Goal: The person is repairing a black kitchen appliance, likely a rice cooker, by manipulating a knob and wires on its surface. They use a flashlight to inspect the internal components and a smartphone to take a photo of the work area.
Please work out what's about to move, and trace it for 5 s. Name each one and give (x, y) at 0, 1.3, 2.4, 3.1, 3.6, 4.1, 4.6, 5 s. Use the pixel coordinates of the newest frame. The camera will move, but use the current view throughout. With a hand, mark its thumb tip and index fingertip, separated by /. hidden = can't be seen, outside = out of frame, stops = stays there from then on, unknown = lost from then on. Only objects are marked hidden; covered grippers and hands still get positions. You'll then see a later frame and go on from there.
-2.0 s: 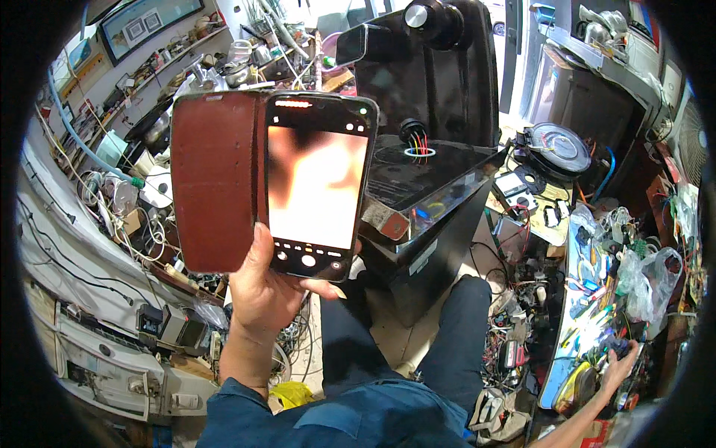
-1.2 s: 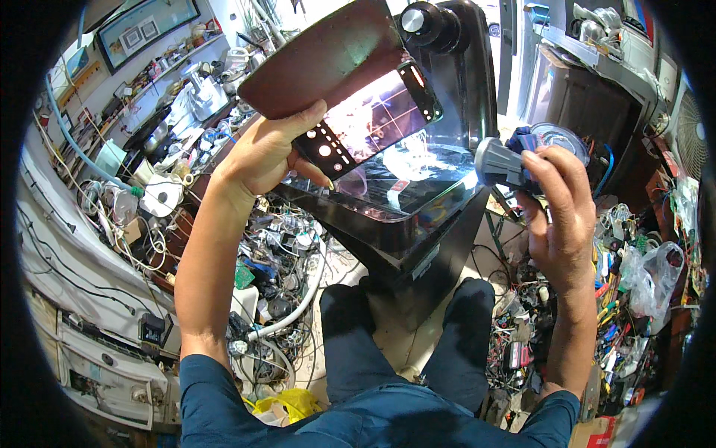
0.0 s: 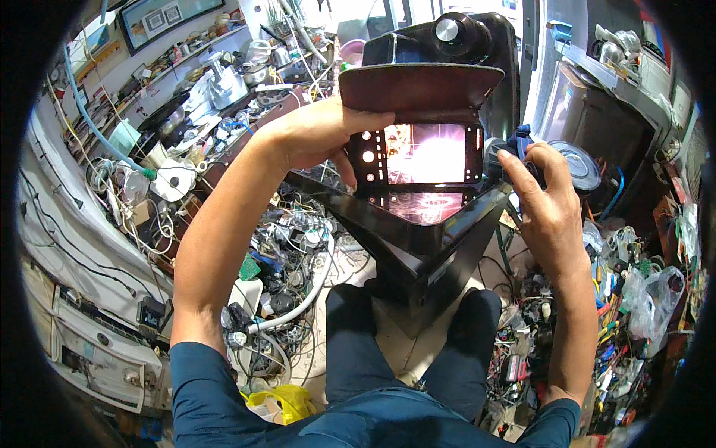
gray headlamp flashlight with blue strap: (510, 160) (500, 161) (494, 159) stops
left hand: (399, 118)/(398, 119) (399, 119)/(396, 119) (387, 155)/(396, 135) (378, 168)/(396, 139) (376, 170)/(394, 142) (374, 167)/(393, 141) stops
right hand: (528, 188)/(506, 154) (523, 170)/(483, 116) (518, 167)/(480, 104) (516, 165)/(479, 103) (517, 166)/(480, 101) stops

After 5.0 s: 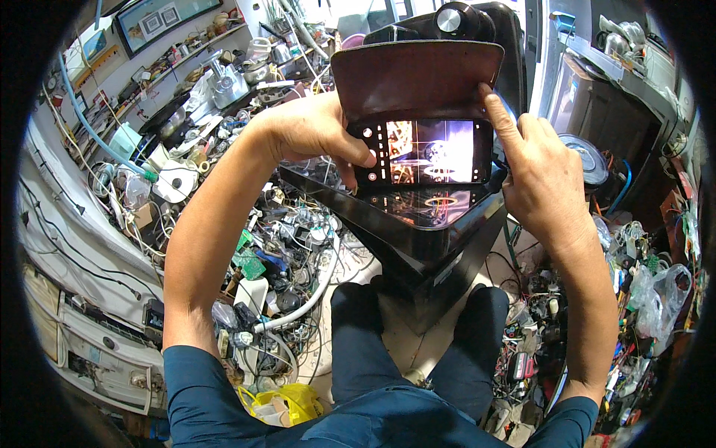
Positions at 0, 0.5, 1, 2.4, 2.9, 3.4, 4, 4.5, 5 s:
smartphone in brown flip case: (420, 131) (421, 131) (420, 132) (421, 131) (420, 131) (420, 131) (420, 132) (414, 128) (294, 84)
gray headlamp flashlight with blue strap: (499, 156) (501, 155) (499, 156) (500, 157) (501, 156) (499, 156) (500, 156) (545, 168) (603, 291)
left hand: (375, 163)/(395, 137) (376, 162)/(396, 135) (375, 161)/(393, 139) (377, 165)/(397, 132) (389, 163)/(401, 135) (404, 116)/(401, 123) (401, 112)/(402, 111) (393, 107)/(395, 99) (244, 100)/(296, 96)
right hand: (527, 161)/(489, 89) (528, 161)/(488, 89) (527, 159)/(488, 88) (527, 160)/(490, 86) (526, 161)/(489, 86) (526, 158)/(489, 86) (523, 158)/(488, 87) (567, 190)/(552, 112) (600, 311)/(628, 289)

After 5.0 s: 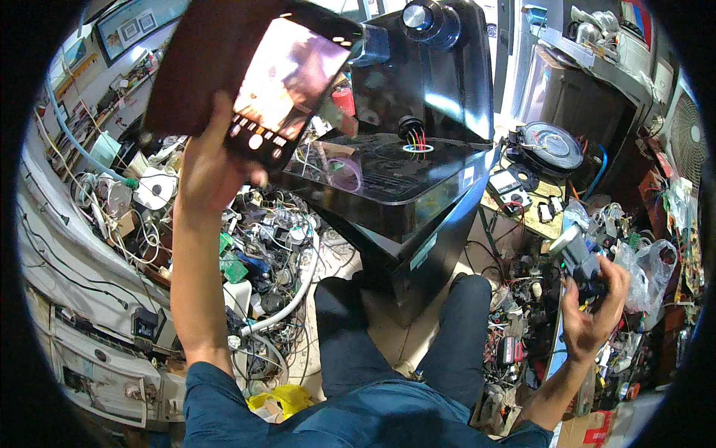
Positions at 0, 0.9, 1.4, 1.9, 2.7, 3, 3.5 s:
smartphone in brown flip case: (268, 81) (316, 315) (341, 319) stops
gray headlamp flashlight with blue strap: (581, 262) (498, 132) (471, 134) (469, 131) (483, 136) (489, 135) (490, 136)
left hand: (222, 97)/(271, 92) (288, 323)/(309, 313) (321, 324)/(334, 318) (322, 322)/(334, 318) (324, 322)/(334, 323) (321, 320)/(330, 317) (323, 319)/(335, 321)
right hand: (580, 283)/(606, 258) (531, 160)/(514, 105) (503, 157)/(476, 112) (498, 152)/(476, 112) (513, 157)/(496, 114) (517, 158)/(505, 114) (517, 158)/(506, 113)

